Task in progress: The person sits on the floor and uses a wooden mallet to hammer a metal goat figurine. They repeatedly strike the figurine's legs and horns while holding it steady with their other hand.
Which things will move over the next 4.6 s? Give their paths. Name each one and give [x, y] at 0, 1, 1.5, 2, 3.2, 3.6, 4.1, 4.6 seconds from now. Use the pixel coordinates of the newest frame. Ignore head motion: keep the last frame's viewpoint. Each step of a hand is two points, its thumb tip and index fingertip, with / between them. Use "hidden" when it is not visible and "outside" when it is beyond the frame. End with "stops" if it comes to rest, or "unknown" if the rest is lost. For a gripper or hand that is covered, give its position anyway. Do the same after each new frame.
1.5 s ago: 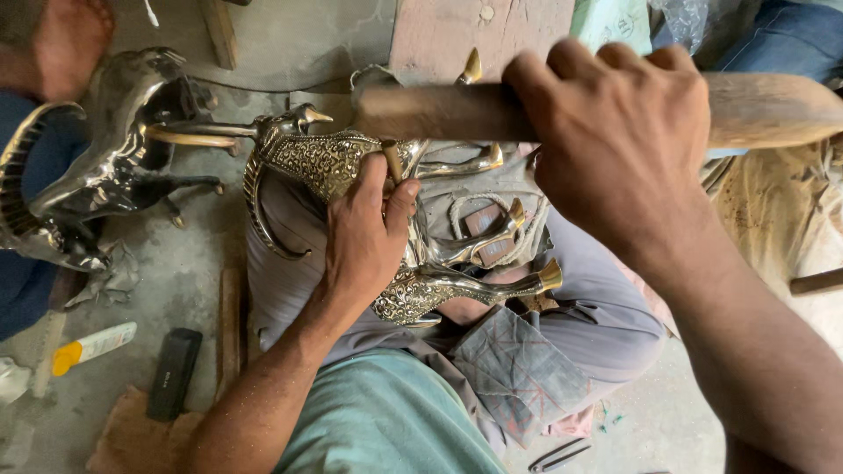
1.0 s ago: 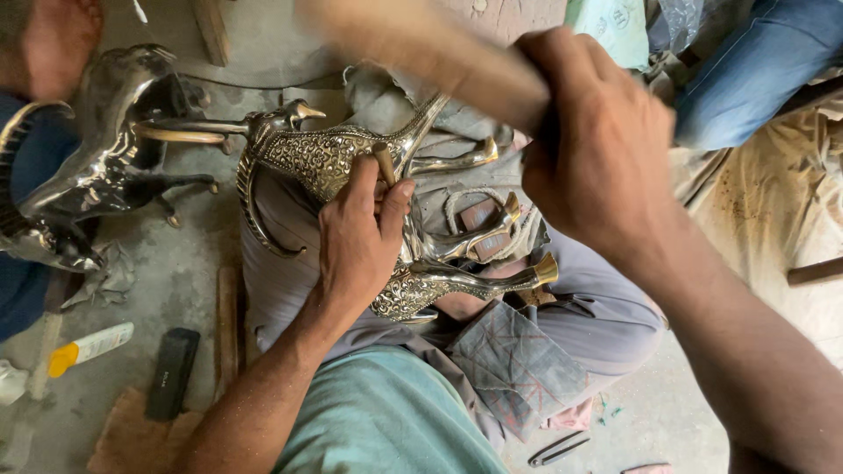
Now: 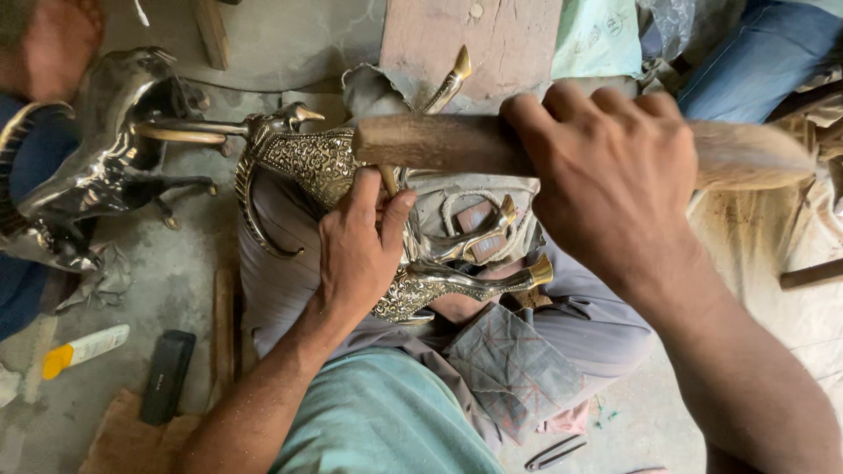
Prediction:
wooden mallet stick: [580, 147] [518, 140] [510, 134] [519, 140] [598, 197] [561, 203] [578, 206] [588, 253]
small metal punch: [390, 182] [390, 186] [390, 192] [395, 200] [393, 229] [394, 220] [390, 235] [358, 202]
left hand: [410, 192]/[389, 182] [412, 201]/[389, 197] [412, 206]/[391, 204] [414, 212]/[392, 214] [416, 226]/[402, 215] [414, 226]/[395, 223] [417, 232]/[396, 227] [374, 219]/[364, 218]
right hand: [553, 144]/[525, 101] [565, 163]/[530, 111] [564, 166]/[538, 117] [569, 178]/[544, 118] [567, 191]/[538, 153] [570, 197]/[539, 163] [563, 203]/[536, 162] [611, 274]/[616, 232]

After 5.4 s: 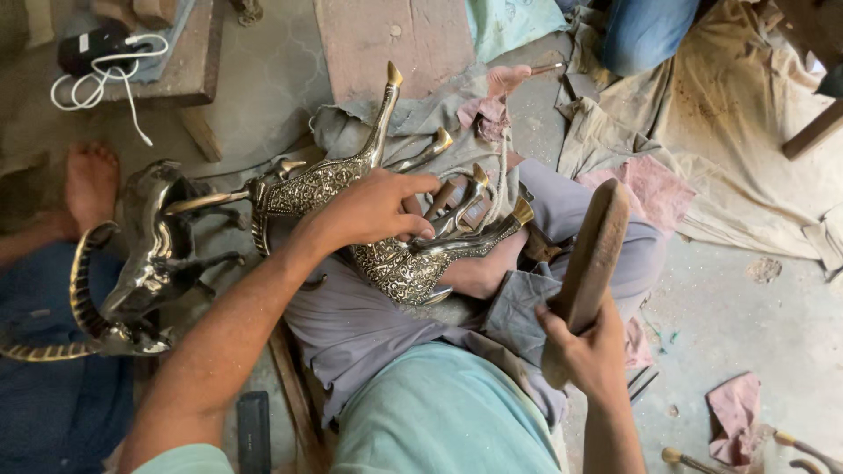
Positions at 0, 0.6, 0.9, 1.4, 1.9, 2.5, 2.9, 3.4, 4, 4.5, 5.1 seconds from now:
wooden mallet stick: [586, 279] [527, 278] [548, 273] [516, 277] [559, 214] [419, 98] [481, 136] [514, 140] [514, 151] [511, 156] [447, 104]
small metal punch: hidden hidden hidden [450, 227] [351, 195] [362, 188] [372, 190] [371, 199] [382, 205] [294, 194] [323, 159]
left hand: [429, 231]/[435, 199] [441, 250]/[457, 221] [441, 252]/[457, 224] [442, 242]/[456, 214] [376, 208]/[356, 198] [383, 203]/[363, 200] [390, 208]/[373, 199] [392, 211]/[373, 210] [399, 218]/[383, 214] [337, 200]/[318, 193] [344, 164]/[324, 157]
right hand: [541, 312]/[563, 291] [520, 307]/[544, 274] [519, 311]/[544, 282] [511, 315]/[535, 281] [532, 276]/[553, 231] [464, 116]/[441, 84] [488, 139]/[466, 112] [532, 134]/[520, 111] [508, 145]/[494, 121] [535, 168]/[510, 127] [486, 120]/[451, 72]

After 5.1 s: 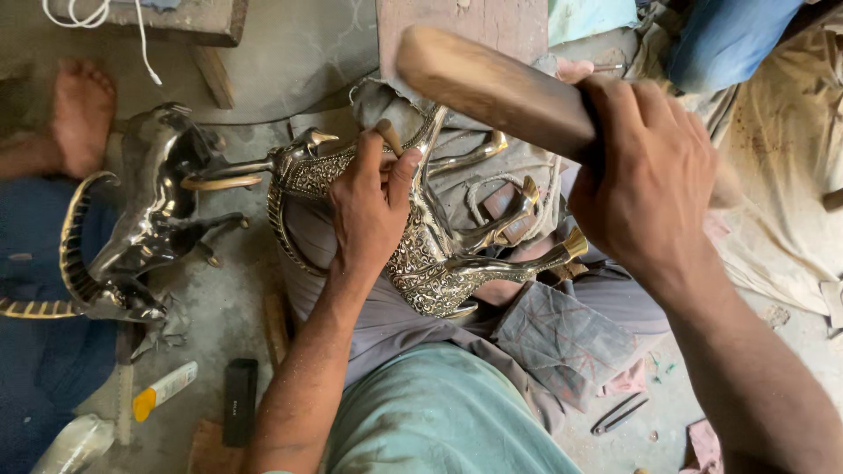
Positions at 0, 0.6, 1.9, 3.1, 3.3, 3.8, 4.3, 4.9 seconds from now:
wooden mallet stick: [566, 118] [548, 126] [549, 92] [539, 91] [498, 75] [506, 80] [518, 87] [568, 89]
small metal punch: [393, 141] [396, 147] [385, 149] [383, 159] [379, 157] [383, 160] [388, 166] [397, 171]
left hand: [416, 151]/[392, 138] [412, 155]/[393, 156] [406, 151]/[389, 152] [404, 162]/[388, 165] [406, 163]/[388, 166] [412, 169]/[391, 170] [417, 176]/[397, 173] [423, 181]/[404, 172]
right hand: [604, 145]/[587, 85] [557, 124]/[532, 80] [561, 82]/[515, 42] [548, 76]/[499, 61] [538, 87]/[496, 60] [564, 94]/[507, 66] [571, 89]/[512, 68] [577, 117]/[536, 72]

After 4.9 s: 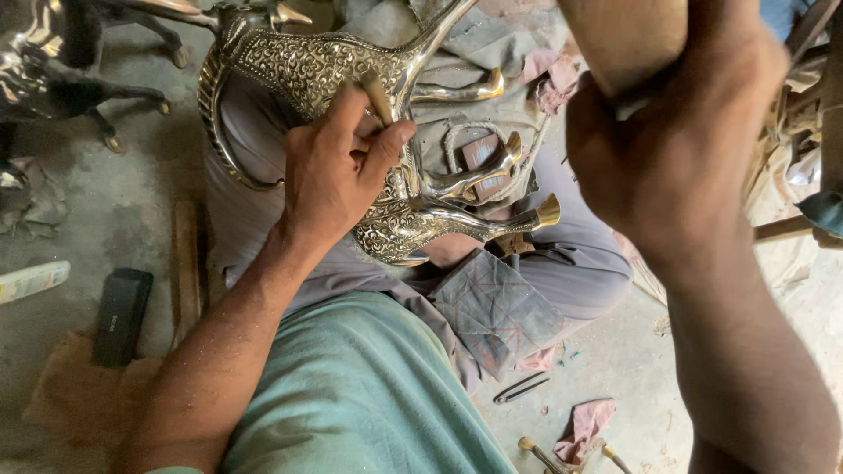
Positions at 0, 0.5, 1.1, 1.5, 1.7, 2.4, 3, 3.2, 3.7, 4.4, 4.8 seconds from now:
wooden mallet stick: [639, 53] [661, 66] [681, 75] [592, 105] [584, 99] [596, 337] [725, 162] outside outside outside outside
small metal punch: [379, 101] [380, 112] [388, 126] [395, 148] [398, 145] [320, 34] outside outside outside outside outside
left hand: [409, 124]/[386, 106] [413, 138]/[384, 132] [415, 152]/[387, 151] [418, 161]/[389, 155] [419, 166]/[393, 149] [366, 71]/[336, 46] [535, 0]/outside outside [530, 14]/outside [525, 21]/outside [519, 29]/outside
right hand: [628, 95]/[614, 12] [633, 106]/[617, 44] [661, 117]/[639, 54] [666, 127]/[643, 65] [667, 136]/[644, 76] [569, 333]/[583, 333] [699, 206]/[806, 137] [740, 42]/outside [718, 51]/outside [696, 64]/outside [694, 68]/outside

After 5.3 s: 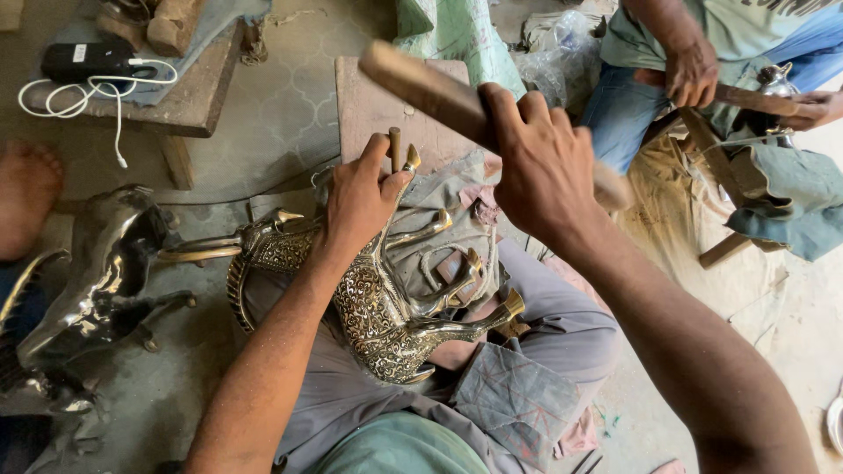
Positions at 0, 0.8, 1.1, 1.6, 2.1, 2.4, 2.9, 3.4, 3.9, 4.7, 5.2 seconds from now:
wooden mallet stick: [495, 125] [528, 151] [485, 135] [515, 151] [486, 131] [465, 130] [512, 147] [518, 150] [468, 125] [470, 141] [514, 155]
small metal punch: [395, 150] [390, 165] [385, 163] [386, 170] [381, 173] [379, 174] [377, 179] [377, 186] [369, 189] [363, 193] [367, 201]
left hand: [411, 175]/[389, 151] [403, 181]/[382, 163] [401, 184]/[380, 167] [400, 192]/[378, 172] [399, 194]/[375, 176] [399, 196]/[374, 172] [396, 198]/[373, 179] [395, 201]/[371, 185] [392, 207]/[368, 198] stops
right hand: [520, 158]/[492, 99] [505, 162]/[492, 111] [502, 163]/[488, 109] [497, 156]/[486, 116] [504, 148]/[485, 103] [501, 161]/[486, 124] [501, 156]/[490, 124] [501, 148]/[489, 113] [501, 154]/[485, 117] [489, 156]/[477, 118] [489, 153]/[476, 126]

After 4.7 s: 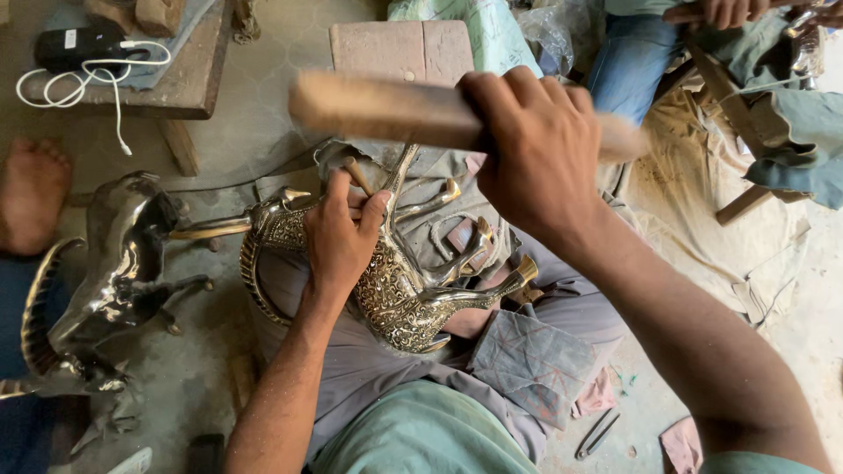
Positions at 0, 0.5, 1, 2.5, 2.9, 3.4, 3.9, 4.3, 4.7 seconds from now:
wooden mallet stick: [468, 118] [515, 131] [539, 157] [640, 390] [546, 418] stops
small metal punch: [360, 178] [364, 185] [361, 181] [250, 335] [317, 356] [315, 328] [311, 297] [278, 154] [269, 162]
engraved metal goat figurine: [375, 263] [375, 263] [375, 263] [375, 263] [375, 263] [357, 260] [383, 218] [381, 173] [384, 190]
left hand: [387, 193]/[362, 184] [387, 196]/[364, 188] [381, 191]/[359, 181] [281, 336]/[260, 326] [339, 368]/[329, 355] [382, 356]/[386, 330] [324, 324]/[327, 300] [288, 171]/[287, 169] [282, 180]/[276, 179]
right hand: [490, 133]/[474, 92] [489, 129]/[474, 101] [509, 159]/[503, 133] [610, 386]/[635, 395] [607, 331]/[624, 320] [381, 198]/[377, 193] [458, 179]/[456, 165] [450, 214]/[464, 193] [476, 250]/[489, 215]

